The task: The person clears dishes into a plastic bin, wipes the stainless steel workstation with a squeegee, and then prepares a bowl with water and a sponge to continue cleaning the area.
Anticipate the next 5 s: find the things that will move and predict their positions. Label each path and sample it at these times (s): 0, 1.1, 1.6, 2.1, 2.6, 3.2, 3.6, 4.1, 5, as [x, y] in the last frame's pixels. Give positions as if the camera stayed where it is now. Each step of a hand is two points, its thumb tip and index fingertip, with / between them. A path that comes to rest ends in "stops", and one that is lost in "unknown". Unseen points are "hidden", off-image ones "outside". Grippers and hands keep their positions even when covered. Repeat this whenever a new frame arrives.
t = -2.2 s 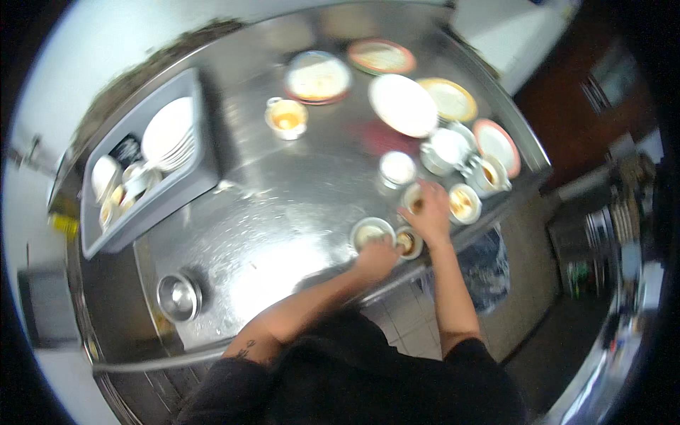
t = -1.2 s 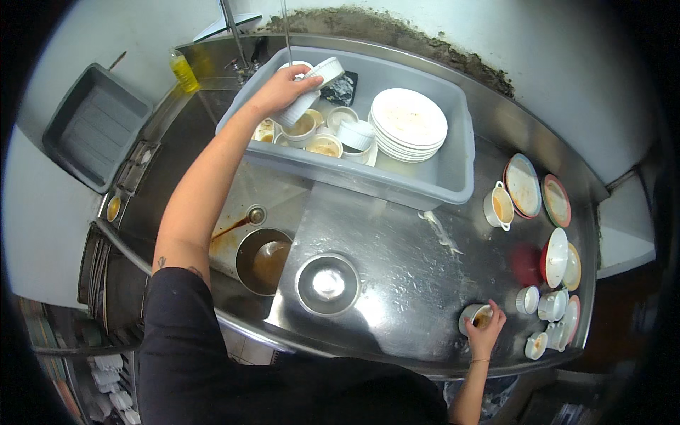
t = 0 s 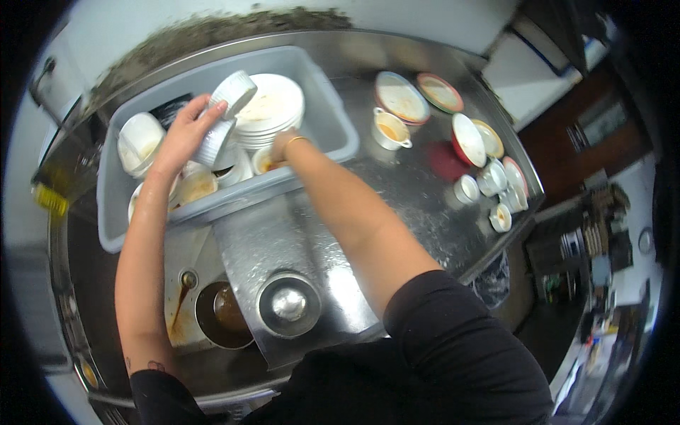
white ramekin with brown sauce: [267, 160] hidden hidden hidden [292, 149] stops
white ribbed ramekin: [466, 189] [466, 189] [466, 189] [451, 201] [435, 217] [117, 193] [130, 208] [117, 218] [117, 218]
small white cup with food residue: [500, 218] [500, 218] [500, 218] [509, 208] [468, 217] [253, 151] [237, 164] [243, 163] [246, 151]
left hand: [219, 105]/[216, 106] [251, 127]/[246, 126] [283, 153]/[277, 142] [434, 217]/[442, 203] [428, 233]/[418, 215] [122, 200]/[113, 189] [129, 209]/[126, 214] [115, 157]/[123, 150] [229, 140]/[233, 139]
right hand: [267, 161]/[271, 145] [423, 271]/[424, 268] [462, 210]/[466, 200] [484, 224]/[489, 213] [463, 228]/[464, 217] [267, 159]/[262, 134] [249, 173]/[252, 153] [104, 160]/[113, 164] [419, 178]/[412, 169]

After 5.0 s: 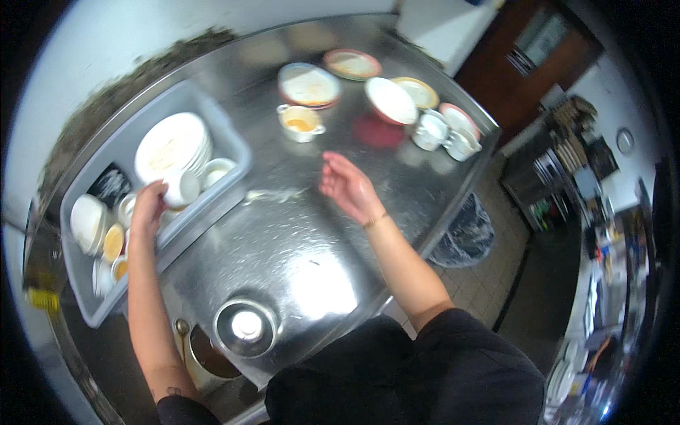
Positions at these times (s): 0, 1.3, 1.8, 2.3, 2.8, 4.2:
gray plastic dish bin: [149, 197] [149, 197] [149, 197] [149, 197] [149, 197] [167, 181]
white two-handled soup cup: [429, 132] [430, 136] [142, 155] [107, 242] [101, 245] [110, 231]
two-handled cup with brown stains: [460, 145] [458, 152] [428, 141] [141, 225] [130, 225] [141, 233]
left hand: [164, 184]/[169, 180] [425, 151]/[427, 145] [156, 169]/[132, 170] [119, 248]/[111, 237] [96, 245]/[96, 244] [90, 302]/[85, 293]
right hand: [338, 163]/[329, 156] [455, 169]/[458, 158] [426, 163]/[431, 152] [162, 230]/[148, 208] [111, 257]/[114, 243] [282, 197]/[292, 169]

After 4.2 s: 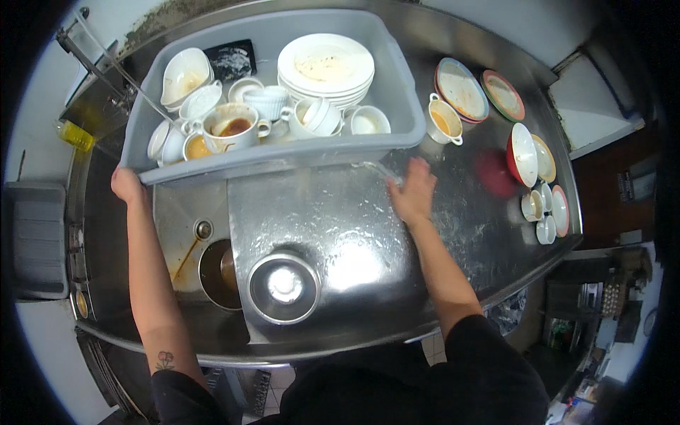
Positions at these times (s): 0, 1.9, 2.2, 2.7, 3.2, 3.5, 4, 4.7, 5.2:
gray plastic dish bin: [274, 96] [249, 123] [254, 121] [258, 113] [258, 110] [258, 109] [253, 104] [284, 105] [303, 95]
two-handled cup with orange residue: [443, 120] [443, 120] [443, 120] [443, 120] [443, 120] [443, 120] [443, 120] [443, 120] [464, 141]
left hand: [125, 170]/[125, 159] [119, 228]/[122, 232] [118, 212]/[121, 215] [123, 200]/[126, 202] [129, 193]/[132, 194] [127, 193]/[130, 195] [129, 193]/[132, 195] [140, 182]/[142, 180] [168, 160]/[164, 161]
right hand: [386, 178]/[409, 158] [343, 170]/[358, 150] [297, 194]/[310, 168] [341, 187]/[347, 164] [239, 234]/[235, 209] [325, 192]/[317, 169] [409, 98]/[406, 95] [434, 146]/[434, 139] [445, 142]/[447, 136]

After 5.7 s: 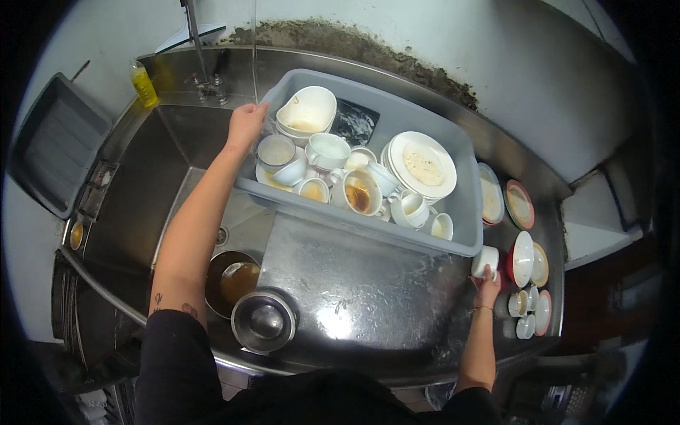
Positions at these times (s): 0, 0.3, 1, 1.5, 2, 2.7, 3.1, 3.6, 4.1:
two-handled cup with orange residue: [486, 261] [498, 204] [358, 133] [351, 138] [351, 138] [351, 138] [351, 138] hidden hidden
white soup cup with beige residue: [518, 304] [518, 304] [518, 304] [518, 304] [518, 304] [521, 303] [500, 317] [404, 138] [359, 135]
white soup cup with sauce spot: [526, 327] [526, 327] [526, 327] [526, 327] [526, 327] [518, 331] [510, 341] [487, 258] [408, 202]
left hand: [267, 111]/[262, 119] [268, 129]/[265, 127] [264, 121]/[261, 122] [233, 118]/[243, 119] [243, 115]/[245, 116] [508, 313]/[513, 309] [486, 328]/[494, 322] [392, 155]/[396, 133] [347, 135]/[346, 125]
right hand: [488, 265]/[488, 264] [498, 220]/[502, 215] [374, 140]/[372, 138] [229, 88]/[233, 93] [381, 173]/[385, 169] [503, 337]/[509, 335] [495, 350]/[502, 348] [471, 285]/[484, 274] [396, 222]/[408, 209]

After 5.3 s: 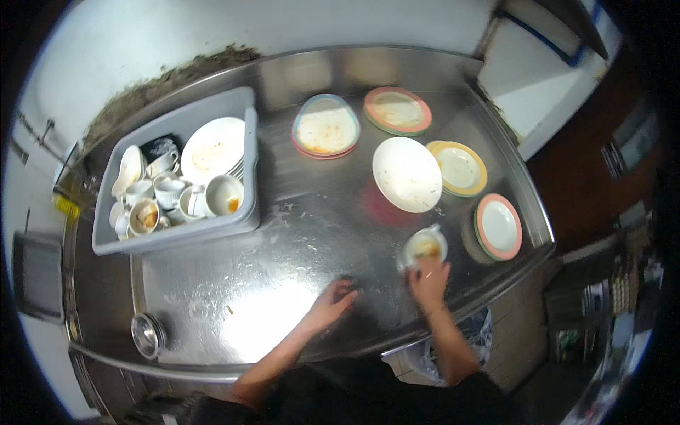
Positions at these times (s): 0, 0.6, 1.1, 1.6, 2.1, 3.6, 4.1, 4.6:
white soup cup with amber sauce: [425, 250] [175, 263] [112, 219] [108, 225] [111, 231] stops
large red and white bowl: [407, 174] [419, 170] [345, 110] [194, 125] [211, 129] [121, 167] stops
left hand: [351, 293]/[346, 281] [166, 271]/[160, 257] [103, 221]/[103, 212] [106, 222]/[104, 214] [105, 221]/[104, 216] [69, 178]/[73, 174] [153, 177]/[152, 170] [357, 219]/[358, 212]
right hand: [416, 270]/[419, 259] [426, 197]/[422, 194] [363, 158]/[366, 146] [215, 143]/[217, 139] [225, 154]/[239, 136] [271, 276]/[268, 266] [465, 212]/[470, 211] [469, 176]/[478, 174]

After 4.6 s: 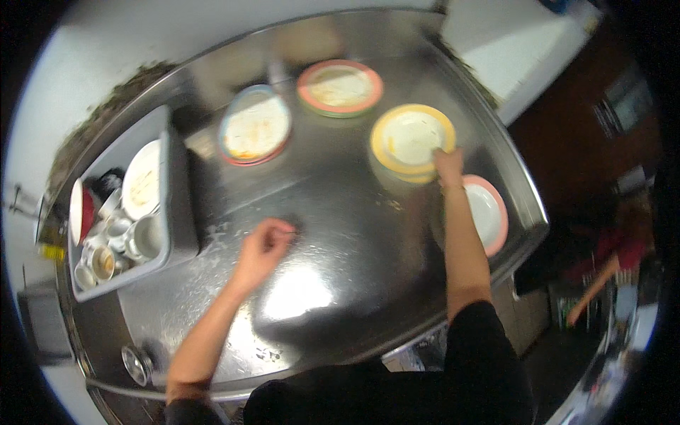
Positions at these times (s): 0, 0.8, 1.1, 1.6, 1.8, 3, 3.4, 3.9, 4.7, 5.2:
yellow-rimmed plate: [412, 139] [247, 308] [227, 336] [154, 329] [141, 334] [141, 158] [135, 170] [143, 175] [143, 175] hidden
stack of large pink and green plates: [340, 88] [348, 86] [355, 94] [165, 130] [143, 150] [148, 191] stops
stack of small pink-rimmed plates: [483, 215] [483, 215] [483, 215] [483, 215] [483, 215] [483, 215] [470, 211] [426, 224] [134, 167] [126, 175]
left hand: [286, 238]/[287, 228] [241, 332]/[232, 316] [229, 357]/[218, 343] [161, 354]/[158, 334] [149, 357]/[147, 337] [117, 176]/[124, 181] [123, 191]/[131, 198] [110, 268]/[111, 263] [153, 374]/[150, 368] [164, 355]/[164, 349]
right hand: [436, 152]/[449, 147] [363, 98]/[367, 98] [384, 97]/[379, 91] [203, 128]/[196, 100] [163, 145]/[167, 130] [333, 286]/[330, 275] [471, 236]/[463, 232] [452, 244]/[450, 229] [160, 152]/[169, 155] [197, 164]/[204, 160]

